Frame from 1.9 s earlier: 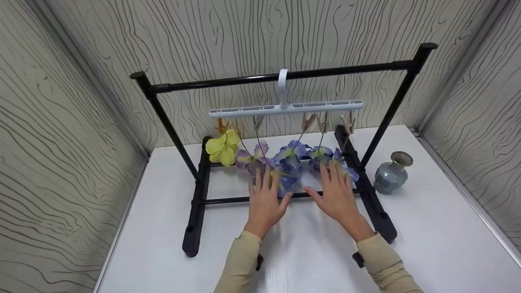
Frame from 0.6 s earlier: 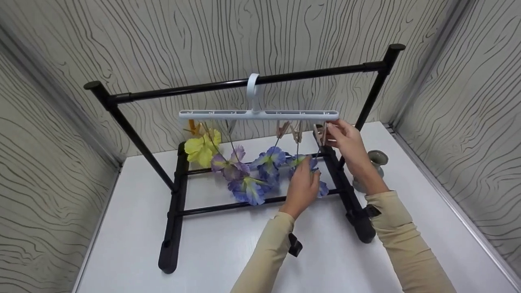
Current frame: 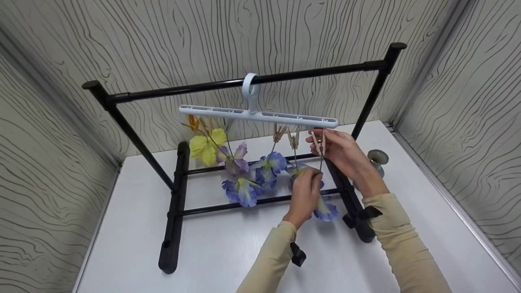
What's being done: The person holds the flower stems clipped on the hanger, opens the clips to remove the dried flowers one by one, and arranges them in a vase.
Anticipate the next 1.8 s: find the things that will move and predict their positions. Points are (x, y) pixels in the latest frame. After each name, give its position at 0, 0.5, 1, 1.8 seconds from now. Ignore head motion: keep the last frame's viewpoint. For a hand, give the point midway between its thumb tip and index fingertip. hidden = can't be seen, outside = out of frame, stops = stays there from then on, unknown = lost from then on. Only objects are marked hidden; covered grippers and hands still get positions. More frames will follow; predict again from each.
blue iris flower: (324, 207) (322, 211) (318, 215) (296, 220)
left hand: (328, 181) (328, 185) (325, 187) (309, 190)
right hand: (324, 139) (322, 141) (326, 139) (343, 125)

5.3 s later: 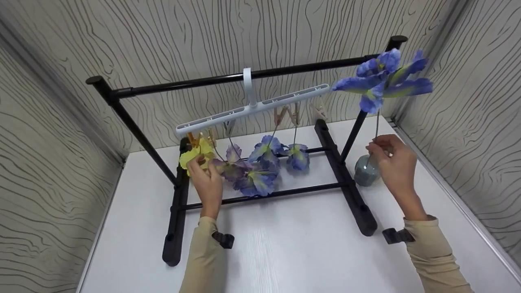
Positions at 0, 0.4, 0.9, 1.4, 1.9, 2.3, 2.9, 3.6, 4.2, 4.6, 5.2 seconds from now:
blue iris flower: (381, 82) (429, 76) (454, 80) (448, 96) (451, 98) (440, 107) (441, 116) (430, 135) (412, 139) stops
yellow iris flower: (197, 155) (201, 152) (204, 150) (204, 148) (205, 148) (211, 150) (204, 162) (199, 184) (201, 187) (202, 194) (206, 204)
left hand: (214, 165) (205, 160) (207, 157) (207, 155) (209, 155) (216, 158) (215, 163) (213, 170) (214, 173) (215, 177) (219, 179)
right hand: (378, 150) (395, 145) (406, 138) (405, 141) (401, 142) (394, 144) (398, 148) (396, 156) (367, 177) (310, 186) (244, 179)

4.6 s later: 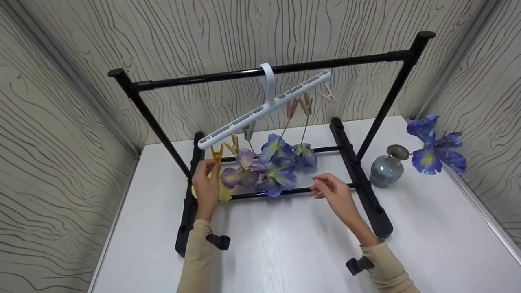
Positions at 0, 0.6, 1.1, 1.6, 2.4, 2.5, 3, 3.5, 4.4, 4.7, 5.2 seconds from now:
yellow iris flower: (212, 187) (222, 196) (237, 206) (244, 211) (247, 209) (247, 210) (243, 213) (241, 217) (202, 206) (201, 207) (218, 211)
left hand: (225, 170) (230, 173) (237, 178) (242, 182) (249, 189) (250, 190) (244, 194) (243, 195) (244, 200) (250, 202) (261, 202)
right hand: (320, 187) (254, 175) (241, 160) (232, 156) (234, 159) (235, 160) (236, 156) (234, 162) (257, 200) (271, 200) (294, 198)

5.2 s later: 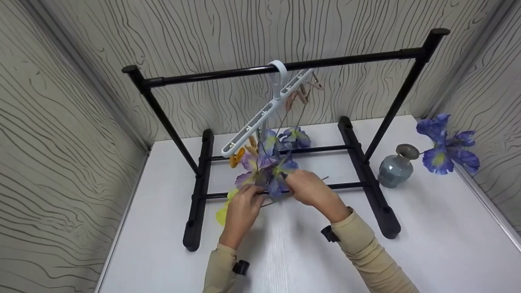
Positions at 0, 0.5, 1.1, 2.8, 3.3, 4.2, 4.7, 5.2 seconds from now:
yellow iris flower: (228, 208) (257, 225) (281, 207) (337, 168) (385, 183) (517, 181) (515, 176) (497, 181)
purple iris flower: (255, 169) (255, 169) (273, 160) (266, 169) (265, 170) (265, 170) (264, 171) (266, 174)
left hand: (270, 200) (262, 172) (265, 169) (248, 170) stops
right hand: (304, 195) (330, 197) (357, 187) (383, 156) (400, 157) (433, 162) (432, 164) (424, 165)

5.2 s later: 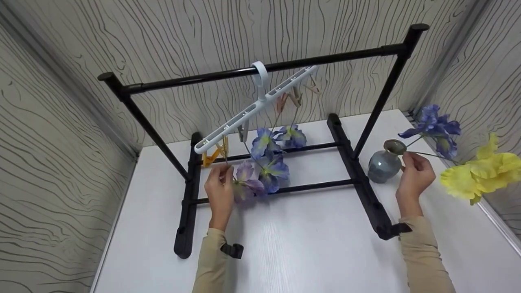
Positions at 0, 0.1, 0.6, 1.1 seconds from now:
right hand: (412, 159) (413, 159) (399, 166) unknown

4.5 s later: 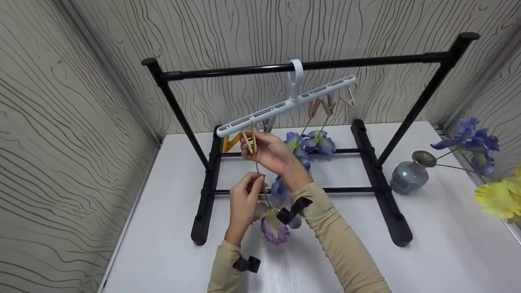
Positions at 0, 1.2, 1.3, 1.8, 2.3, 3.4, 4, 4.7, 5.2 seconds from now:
purple iris flower: (276, 222) (261, 218) (248, 211) (229, 187) (229, 183) (243, 190) (255, 186) (311, 162) (367, 121)
left hand: (272, 184) (274, 192) (275, 192) (279, 195) (285, 198) (286, 201) (293, 198) (275, 175) (269, 164)
right hand: (256, 137) (278, 166) (282, 173) (299, 195) (302, 204) (311, 204) (324, 203) (366, 190) (396, 168)

